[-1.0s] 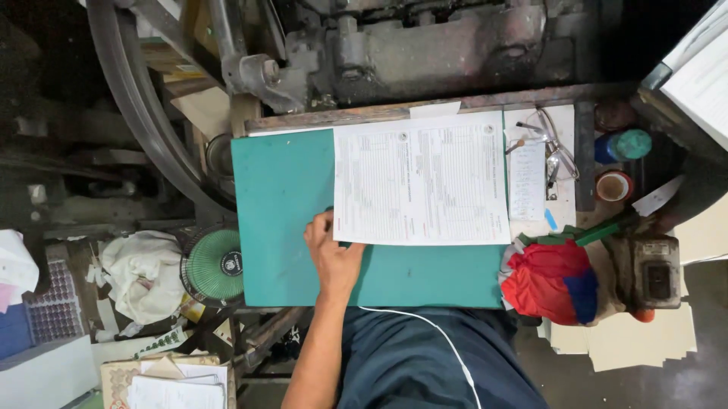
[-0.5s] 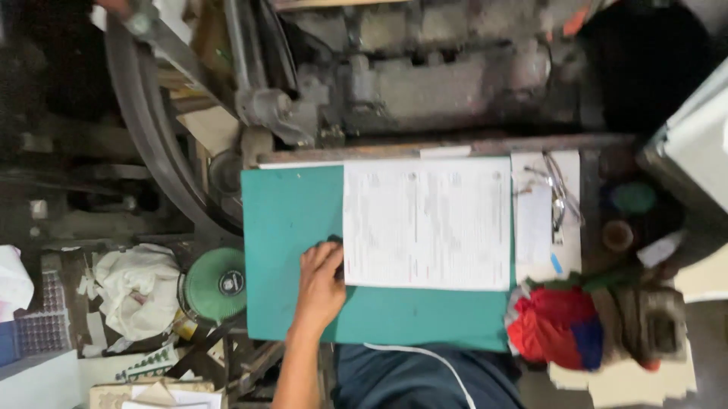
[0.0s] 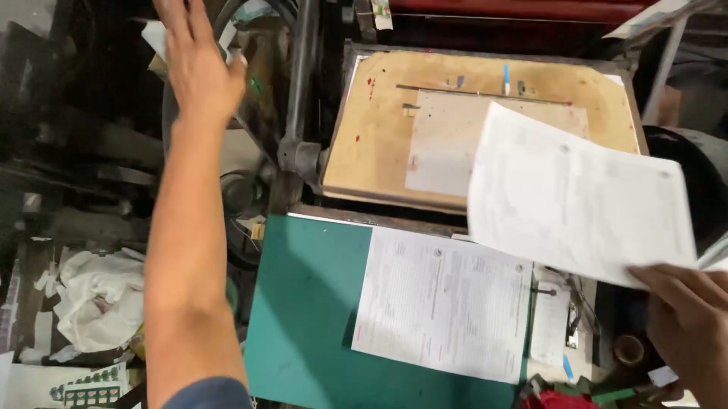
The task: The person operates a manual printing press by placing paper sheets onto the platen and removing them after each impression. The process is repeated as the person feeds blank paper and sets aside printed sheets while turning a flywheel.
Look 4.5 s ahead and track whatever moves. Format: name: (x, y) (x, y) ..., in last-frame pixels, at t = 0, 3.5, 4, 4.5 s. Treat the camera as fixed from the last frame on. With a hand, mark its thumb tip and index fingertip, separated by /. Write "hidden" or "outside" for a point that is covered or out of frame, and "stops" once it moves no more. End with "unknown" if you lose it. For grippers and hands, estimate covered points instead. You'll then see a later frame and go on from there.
press lever with orange handle: (216, 74) (161, 156) (186, 94) (173, 251)
printed form sheet: (580, 199) (435, 305) stops
printed form sheet: hidden hidden (720, 241) (558, 173)
left hand: (239, 61)/(204, 10) (70, 119)/(82, 122) (164, 68)/(126, 34) (289, 333)/(265, 316)

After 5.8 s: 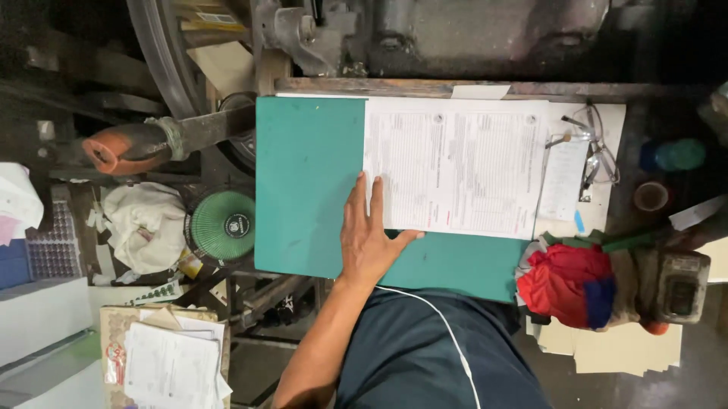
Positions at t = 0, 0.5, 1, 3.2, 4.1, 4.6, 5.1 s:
printed form sheet: (453, 167) (474, 173) (474, 173) hidden hidden hidden hidden
printed form sheet: hidden hidden outside (457, 184) hidden hidden hidden
printed form sheet: hidden hidden (671, 85) outside (437, 168) (448, 176) (444, 180)
printed form sheet: hidden hidden hidden (659, 84) outside hidden hidden
left hand: (421, 237)/(376, 180) (349, 176)/(349, 164) (496, 63)/outside (480, 65)/outside (395, 243)/(360, 192) (393, 244)/(357, 192) (383, 240)/(353, 198)

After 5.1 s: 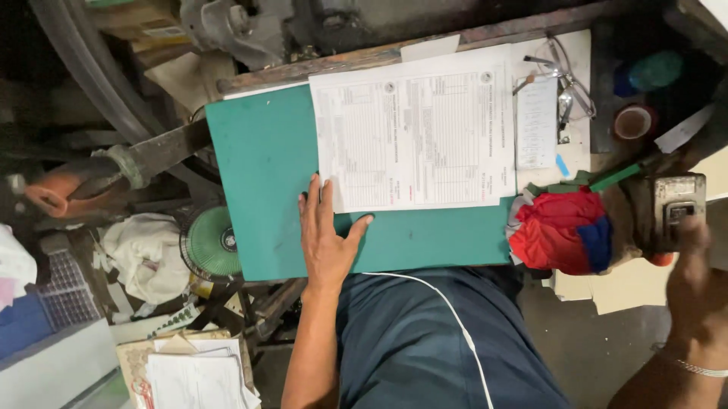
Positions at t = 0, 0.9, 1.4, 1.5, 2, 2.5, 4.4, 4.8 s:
press lever with orange handle: (125, 167) (125, 167) (79, 116) (75, 96) outside outside stops
printed form sheet: hidden hidden hidden hidden hidden outside (414, 144) (417, 148)
left hand: (370, 217)/(327, 180) (291, 209)/(249, 189) outside unknown
right hand: (684, 234)/(689, 233) (649, 253)/(668, 258) unknown

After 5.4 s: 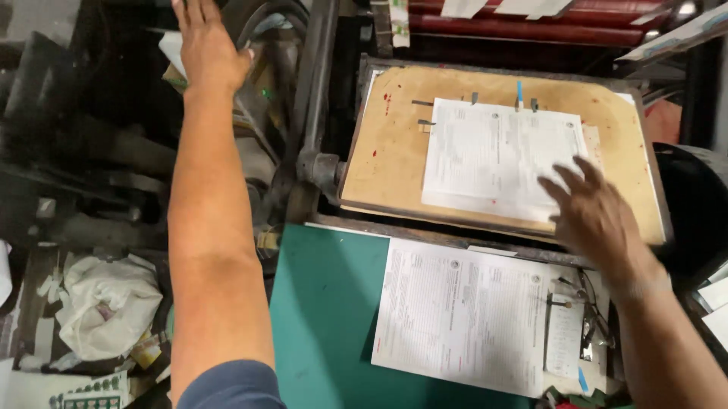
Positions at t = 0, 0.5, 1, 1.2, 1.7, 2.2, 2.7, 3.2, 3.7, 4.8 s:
press lever with orange handle: (233, 85) (235, 75) (237, 86) (233, 109) (195, 249) (203, 250) stops
printed form sheet: (504, 161) (504, 161) (504, 161) (504, 161) (504, 161) (504, 161) (509, 158) (514, 154) (519, 150) (470, 314)
printed form sheet: hidden outside outside outside outside outside outside (675, 257) (619, 220) hidden
left hand: (247, 44)/outside (249, 65)/outside (258, 76)/(196, 1) (264, 86)/(194, 17) (216, 253)/(121, 254) outside/(448, 396) (410, 373)/(390, 313) (418, 355)/(390, 294) (506, 223)/(493, 166) (417, 372)/(395, 312)
right hand: (559, 213)/(544, 186) outside/(601, 392) (624, 373)/(635, 352) (623, 368)/(636, 344) (613, 366)/(624, 361) outside/(499, 385) outside unknown

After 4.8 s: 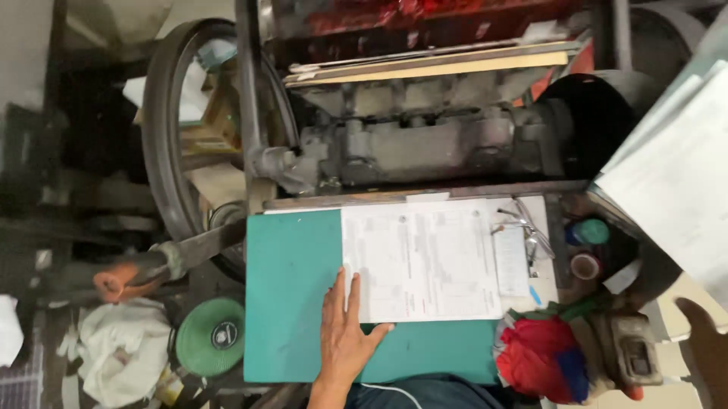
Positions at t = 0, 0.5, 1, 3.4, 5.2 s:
printed form sheet: hidden hidden (428, 105) (428, 273) hidden
printed form sheet: (677, 182) (596, 160) (516, 137) (433, 168) (428, 262)
printed form sheet: hidden hidden hidden (460, 120) (428, 110)
left hand: (388, 326)/(354, 275) (381, 294)/(351, 256) (433, 168)/(410, 126) (399, 202)/(392, 175) (434, 172)/(407, 129)

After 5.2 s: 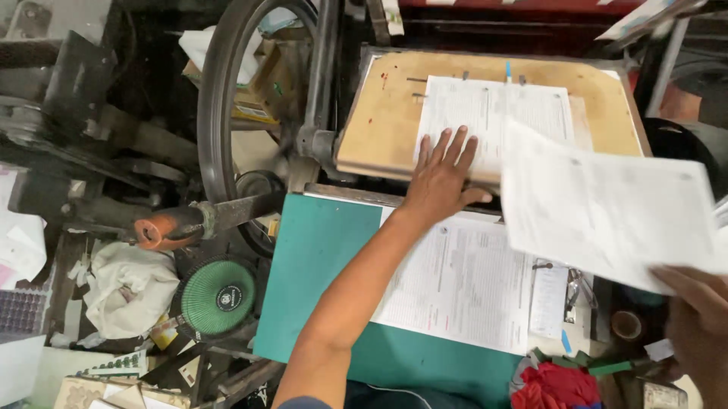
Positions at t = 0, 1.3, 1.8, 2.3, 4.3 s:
printed form sheet: (493, 127) (448, 276) (453, 281) (453, 281) hidden
printed form sheet: (609, 210) hidden hidden (484, 116) (454, 286)
printed form sheet: hidden outside (651, 216) (545, 168) (489, 131)
left hand: (485, 193)/(468, 143) (400, 332)/(383, 282) (428, 297)/(408, 249) (465, 196)/(463, 156) (486, 197)/(472, 150)

